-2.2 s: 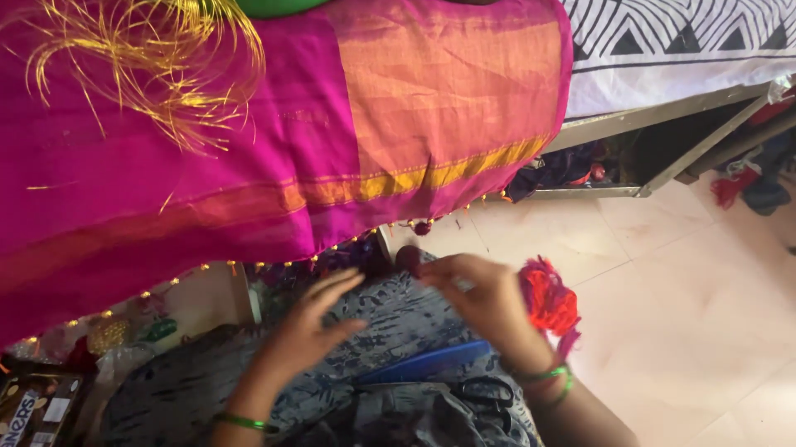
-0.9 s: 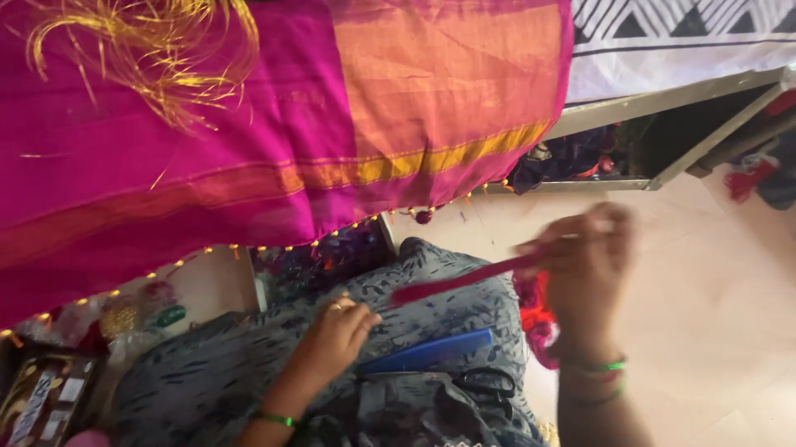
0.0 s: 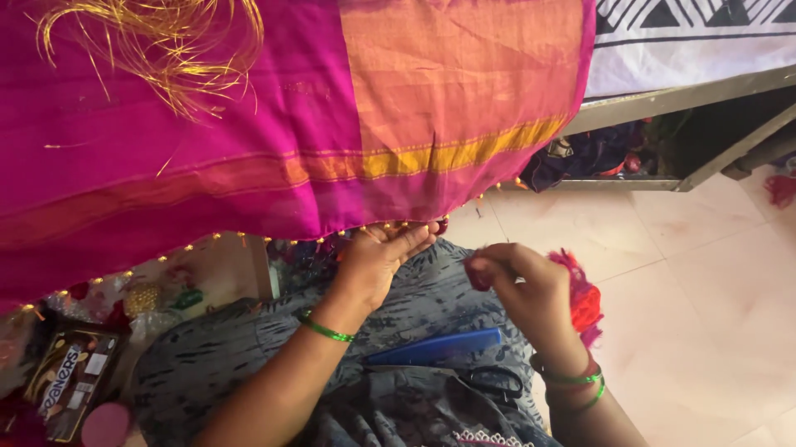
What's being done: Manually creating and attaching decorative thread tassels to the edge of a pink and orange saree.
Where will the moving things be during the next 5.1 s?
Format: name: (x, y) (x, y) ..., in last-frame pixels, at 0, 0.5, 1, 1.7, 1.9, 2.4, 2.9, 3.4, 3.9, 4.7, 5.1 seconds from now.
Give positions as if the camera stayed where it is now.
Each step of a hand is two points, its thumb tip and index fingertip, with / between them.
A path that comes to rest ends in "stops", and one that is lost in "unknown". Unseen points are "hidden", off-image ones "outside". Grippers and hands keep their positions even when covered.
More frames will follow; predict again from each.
magenta thread tassel bundle: (479, 274) (454, 277) hidden hidden hidden hidden hidden hidden (447, 268) (459, 278) (457, 279)
pink and orange saree: (298, 109) (302, 112) (303, 123) (303, 130) (303, 130) (302, 129) (303, 130) (300, 123) (298, 117) (300, 112) (302, 110)
left hand: (421, 229)/(430, 224) (424, 246)/(426, 248) (436, 275)/(436, 270) (435, 279)/(440, 277) (436, 279)/(441, 278) (436, 283)/(441, 280) (436, 284)/(442, 278) (437, 284)/(441, 279) (437, 280)/(440, 268) (454, 271)/(464, 261) (451, 261)/(470, 265)
right hand: (485, 261)/(489, 255) (466, 263)/(450, 245) (471, 270)/(452, 257) (466, 267)/(457, 259) (463, 268)/(456, 260) (462, 268)/(454, 262) (465, 267)/(457, 260) (461, 267)/(457, 260) (482, 275)/(476, 272) (496, 266)/(492, 258) (481, 266)/(476, 271)

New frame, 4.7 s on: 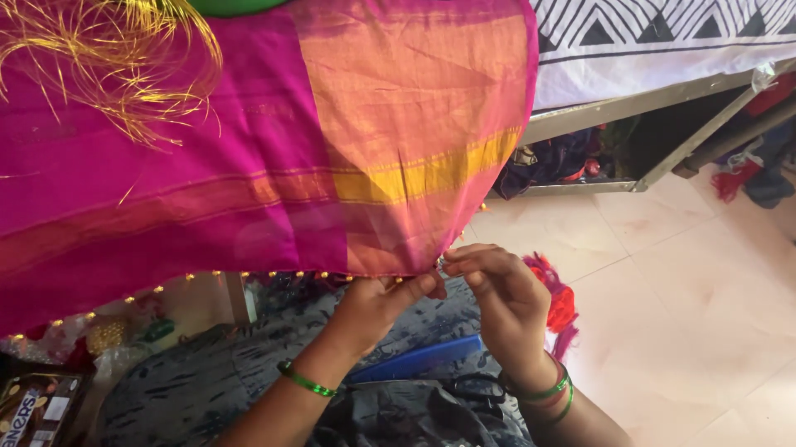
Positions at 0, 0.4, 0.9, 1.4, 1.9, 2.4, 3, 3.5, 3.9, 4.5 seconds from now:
magenta thread tassel bundle: (437, 287) (435, 288) (431, 272) (441, 268) (444, 271) (494, 223) (507, 253) (448, 325) (409, 296) (414, 312)
pink and orange saree: (269, 137) (270, 133) (266, 141) (267, 145) (270, 151) (267, 152) (272, 150) (272, 142) (260, 128) (266, 125)
left hand: (431, 280)/(441, 270) (429, 271)/(448, 273) (420, 258)/(433, 270) (433, 263)/(445, 269) (428, 261)/(440, 256) (424, 281)/(429, 297) (413, 293)/(421, 295) (411, 283)/(416, 274) (406, 279)/(422, 288) (421, 278)/(431, 274)
right hand: (470, 272)/(466, 265) (456, 273)/(452, 278) (452, 245)/(458, 237) (456, 242)/(463, 238) (464, 235)/(469, 233) (603, 154)/(616, 158) (640, 204)/(638, 207) (529, 340)/(510, 340) (451, 329)/(437, 315) (426, 291)/(406, 297)

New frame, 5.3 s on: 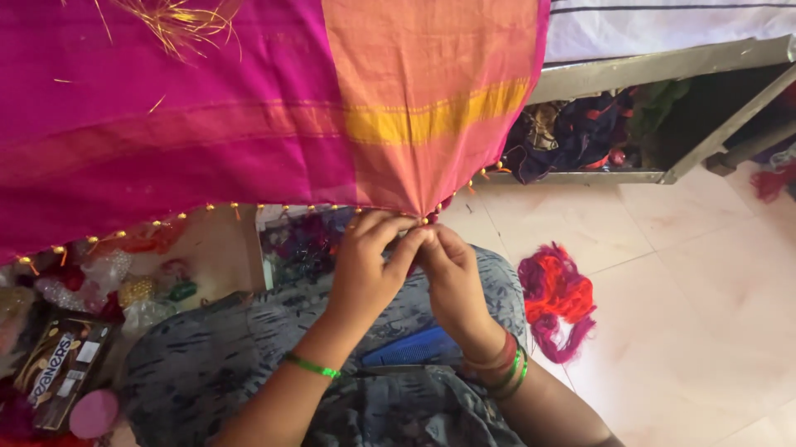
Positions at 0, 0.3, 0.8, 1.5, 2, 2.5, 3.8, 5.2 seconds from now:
magenta thread tassel bundle: (414, 263) (413, 298) (407, 255) (404, 263) (408, 269) (400, 259) (400, 269) (395, 266)
pink and orange saree: (284, 81) (282, 80) (284, 79) (278, 97) (280, 99) (281, 96) (282, 93) (280, 107)
blue plastic comb: (414, 348) (414, 348) (422, 350) (463, 288) (470, 243) (469, 267) (533, 268) (474, 281)
left hand: (416, 233)/(412, 224) (423, 235)/(439, 238) (420, 229)/(429, 225) (410, 227)/(418, 236) (412, 228)/(422, 239) (410, 222)/(420, 236) (405, 231)/(420, 222) (401, 226)/(411, 238)
right hand: (425, 235)/(407, 236) (430, 251)/(414, 266) (440, 360)/(436, 332) (475, 277)/(453, 284) (487, 246)/(469, 238) (473, 259)/(452, 270) (489, 253)/(503, 253) (452, 294)/(440, 289)

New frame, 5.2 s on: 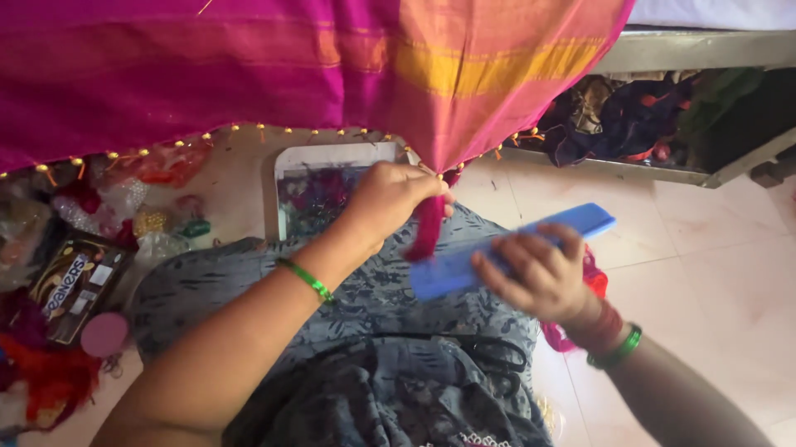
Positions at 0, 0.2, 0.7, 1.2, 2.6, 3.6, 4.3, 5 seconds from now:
magenta thread tassel bundle: (427, 227) (436, 217) (432, 255) (454, 220) (453, 228) (456, 232) (456, 227) hidden
pink and orange saree: (330, 37) (334, 29) (328, 19) (341, 21) (349, 25) (345, 26) (349, 35) (296, 34)
blue plastic comb: (512, 252) (443, 314) (428, 317) stops
single gold thread strand: (204, 7) (204, 7) (204, 7) (204, 7) (204, 7) (204, 7) (204, 7) (217, 45)
left hand: (439, 186)/(447, 201) (445, 201)/(447, 209) (445, 231)/(428, 227) (459, 199)/(468, 203) (456, 201)/(458, 193) (455, 206)/(453, 190) (468, 206)/(473, 205) (469, 204)/(465, 185)
right hand: (484, 263)/(475, 255) (440, 337)/(423, 310) (445, 198)/(436, 202) (471, 219)/(473, 208) (463, 211)/(451, 220) (467, 211)/(451, 216) (517, 196)/(512, 196) (273, 78)/(243, 45)

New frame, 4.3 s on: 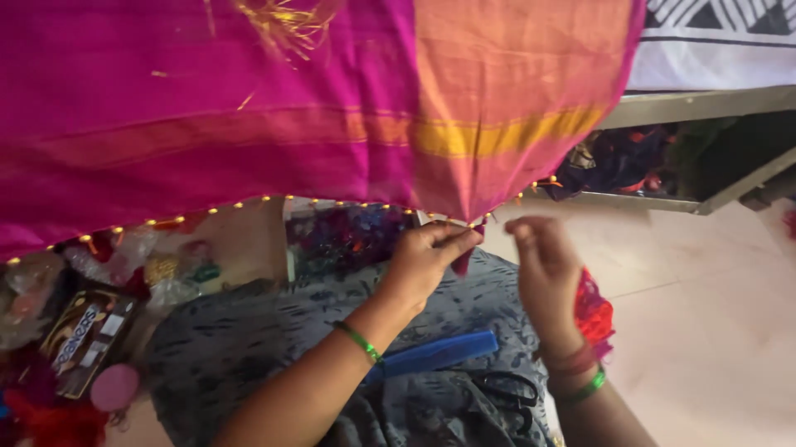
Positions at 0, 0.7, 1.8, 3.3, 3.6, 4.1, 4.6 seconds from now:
magenta thread tassel bundle: (463, 258) hidden (478, 251) (476, 251) (469, 257) (463, 244) (436, 272)
pink and orange saree: (354, 84) (304, 84) (361, 76) (352, 83) (357, 85) (362, 86) (371, 84)
single gold thread strand: (245, 101) (263, 112) hidden hidden hidden hidden hidden
left hand: (473, 238)/(478, 237) (473, 235)/(468, 218) (471, 245)/(482, 247) (471, 239)/(481, 240) (472, 240)/(484, 241) (460, 231)/(472, 236) (466, 249)/(465, 249)
right hand: (520, 228)/(515, 228) (298, 138)/(273, 112) (557, 280)/(551, 279) (502, 280)/(511, 252) (475, 284)/(498, 265) (469, 290)/(467, 285) (479, 223)/(466, 216)

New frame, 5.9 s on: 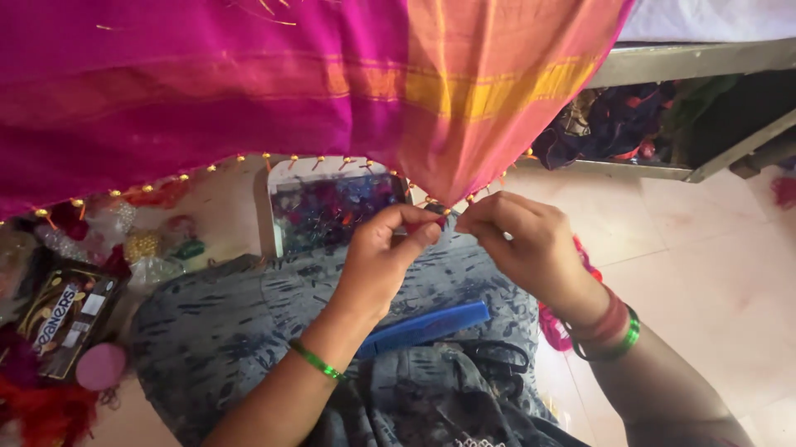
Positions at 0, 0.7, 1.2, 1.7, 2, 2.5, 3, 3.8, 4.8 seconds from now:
magenta thread tassel bundle: (419, 228) (428, 236) (434, 241) (433, 227) (432, 219) (444, 239) (437, 235) (437, 232) (444, 232)
pink and orange saree: (338, 55) (351, 32) (335, 38) (351, 44) (349, 43) (341, 47) (337, 49) (334, 49) (327, 51)
single gold thread strand: (456, 215) hidden hidden hidden (454, 206) (448, 206) (443, 205) (436, 203) hidden
left hand: (436, 231)/(437, 222) (422, 218)/(424, 211) (437, 235)/(439, 223) (423, 217)/(422, 214) (442, 222)/(441, 214) (435, 215)/(429, 211) (420, 202)/(413, 201) (419, 186)/(411, 200) (441, 229)/(431, 226)
right hand: (469, 225)/(471, 219) (437, 200)/(423, 189) (476, 230)/(469, 217) (433, 200)/(424, 196) (468, 209)/(469, 198) (459, 218)/(457, 219) (466, 222)/(464, 224) (459, 223)/(461, 221) (453, 224)/(455, 217)

